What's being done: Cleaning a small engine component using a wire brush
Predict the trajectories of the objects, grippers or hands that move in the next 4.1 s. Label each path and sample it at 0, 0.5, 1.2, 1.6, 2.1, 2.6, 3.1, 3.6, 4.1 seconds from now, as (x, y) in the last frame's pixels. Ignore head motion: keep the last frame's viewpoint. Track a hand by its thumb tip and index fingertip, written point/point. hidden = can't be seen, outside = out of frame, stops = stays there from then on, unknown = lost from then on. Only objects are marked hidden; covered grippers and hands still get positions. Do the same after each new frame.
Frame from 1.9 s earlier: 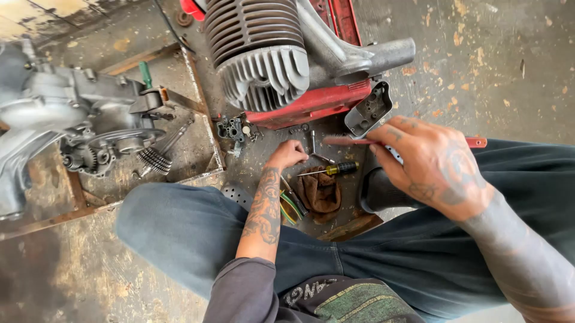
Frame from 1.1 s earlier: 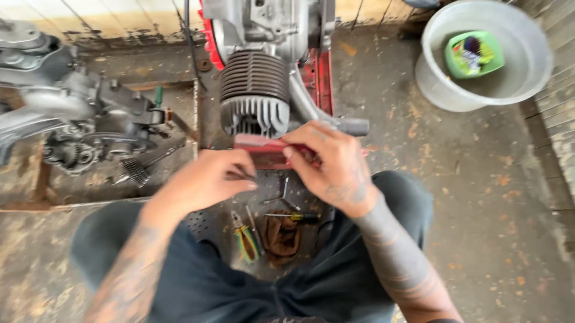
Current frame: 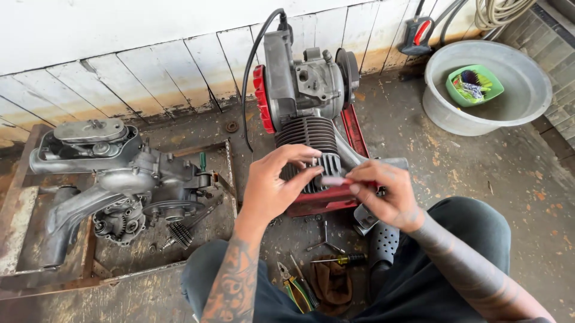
red-handled wire brush: (364, 185) (346, 176) (344, 180) (341, 169) (335, 167) (340, 158) (347, 174) (356, 185) (350, 182)
left hand: (320, 167)/(315, 152) (309, 188)/(294, 158) (316, 198)/(301, 170) (314, 190)/(299, 168) (310, 200)/(304, 177) (309, 198)/(293, 175) (309, 211)/(299, 187) (335, 206)/(319, 178) (316, 203)/(304, 181)
right hand: (351, 188)/(349, 181) (340, 181)/(335, 175) (344, 186)/(338, 175) (339, 176)/(334, 164) (332, 176)/(327, 163) (336, 167)/(331, 156) (341, 186)/(334, 173) (350, 193)/(348, 183) (342, 187)/(340, 180)

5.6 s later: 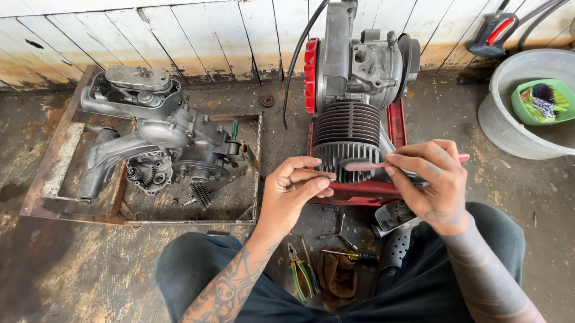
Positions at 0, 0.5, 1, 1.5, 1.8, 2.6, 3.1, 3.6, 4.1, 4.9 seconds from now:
red-handled wire brush: (400, 163) (391, 175) (393, 175) (399, 164) (398, 167) (390, 177) (391, 178) (396, 173) stops
left hand: (326, 181)/(320, 163) (327, 183)/(322, 166) (326, 187)/(326, 167) (329, 191)/(325, 165) (332, 195)/(326, 166) (336, 198)/(323, 166) (331, 194)/(316, 162) stops
right hand: (389, 164)/(387, 159) (378, 177)/(375, 173) (382, 181)/(380, 171) (392, 172)/(389, 159) (390, 175)/(387, 163) (380, 185)/(378, 173) (383, 185)/(381, 174) (387, 181)/(384, 172) (387, 179)/(383, 169) (383, 180)/(379, 170)

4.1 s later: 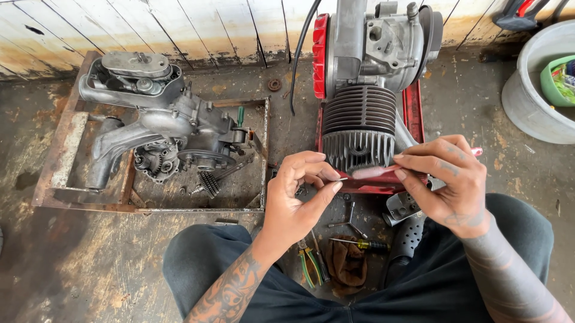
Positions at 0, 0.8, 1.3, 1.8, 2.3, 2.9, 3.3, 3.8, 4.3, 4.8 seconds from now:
red-handled wire brush: (409, 165) (407, 167) (407, 173) (411, 169) (410, 169) (407, 173) (397, 179) (391, 185) stops
right hand: (401, 173)/(398, 163) (397, 174)/(393, 163) (396, 182)/(393, 172) (400, 176)/(397, 165) (401, 177)/(397, 165) (397, 181)/(394, 169) (391, 187)/(385, 175) (384, 191)/(375, 178) stops

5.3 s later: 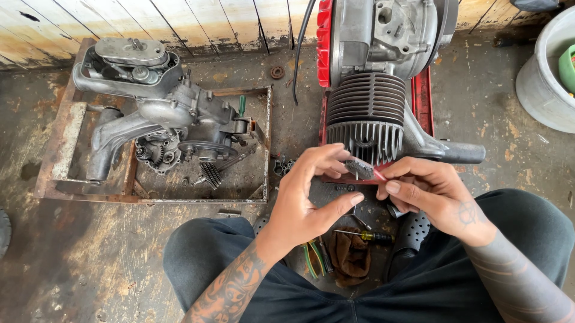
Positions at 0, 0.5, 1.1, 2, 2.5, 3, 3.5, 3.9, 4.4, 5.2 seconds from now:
red-handled wire brush: (391, 182) (377, 193) stops
small metal pin-like engine part: (357, 175) (346, 183) (347, 184) (349, 190) (351, 190) (353, 186) (348, 182) (351, 184) (352, 184) (358, 184)
left hand: (357, 201)/(341, 147) (358, 200)/(355, 168) (355, 198)/(355, 169) (358, 208)/(357, 173) (360, 210)/(357, 169) (358, 200)/(337, 151) (346, 188)/(340, 181) (344, 185)/(344, 181) (349, 191)/(352, 192) (351, 188)/(355, 189)
right hand: (391, 187)/(380, 185) (380, 194)/(367, 193) (382, 197)/(368, 192) (383, 198)/(373, 199) (384, 197)/(376, 200) (386, 197)/(374, 196) (382, 194)/(370, 193) stops

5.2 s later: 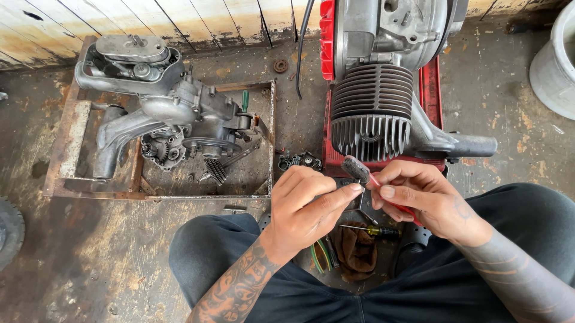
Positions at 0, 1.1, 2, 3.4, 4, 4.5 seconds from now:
left hand: (352, 187)/(357, 188) (349, 180)/(349, 182) (350, 180)/(348, 182) (366, 190)/(350, 141) (360, 181)/(352, 146) (362, 182)/(352, 145)
right hand: (388, 190)/(375, 188) (388, 194)/(379, 189) (378, 198)/(372, 188) (384, 186)/(375, 189) (381, 188)/(372, 192) (380, 187)/(371, 188)

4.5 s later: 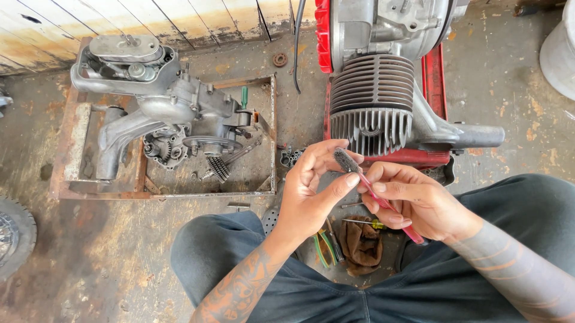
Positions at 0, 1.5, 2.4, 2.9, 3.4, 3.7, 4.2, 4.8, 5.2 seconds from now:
red-handled wire brush: (376, 195) (377, 192) (376, 191) (376, 190) (378, 180) (377, 181) (372, 184) (348, 194) (358, 186)
left hand: (359, 181)/(348, 142) (356, 177)/(348, 139) (353, 173)/(345, 139) (336, 167)/(330, 138) (349, 171)/(346, 164) (346, 170)/(347, 165) (260, 144)/(311, 123) (259, 143)/(316, 129) (280, 142)/(318, 138)
right hand: (379, 184)/(370, 186) (380, 182)/(371, 185) (380, 184)/(373, 185) (378, 183)/(369, 185) (377, 178)/(372, 178) (376, 178)/(371, 180) (360, 192)/(359, 178) (343, 199)/(340, 192) (355, 195)/(353, 186)

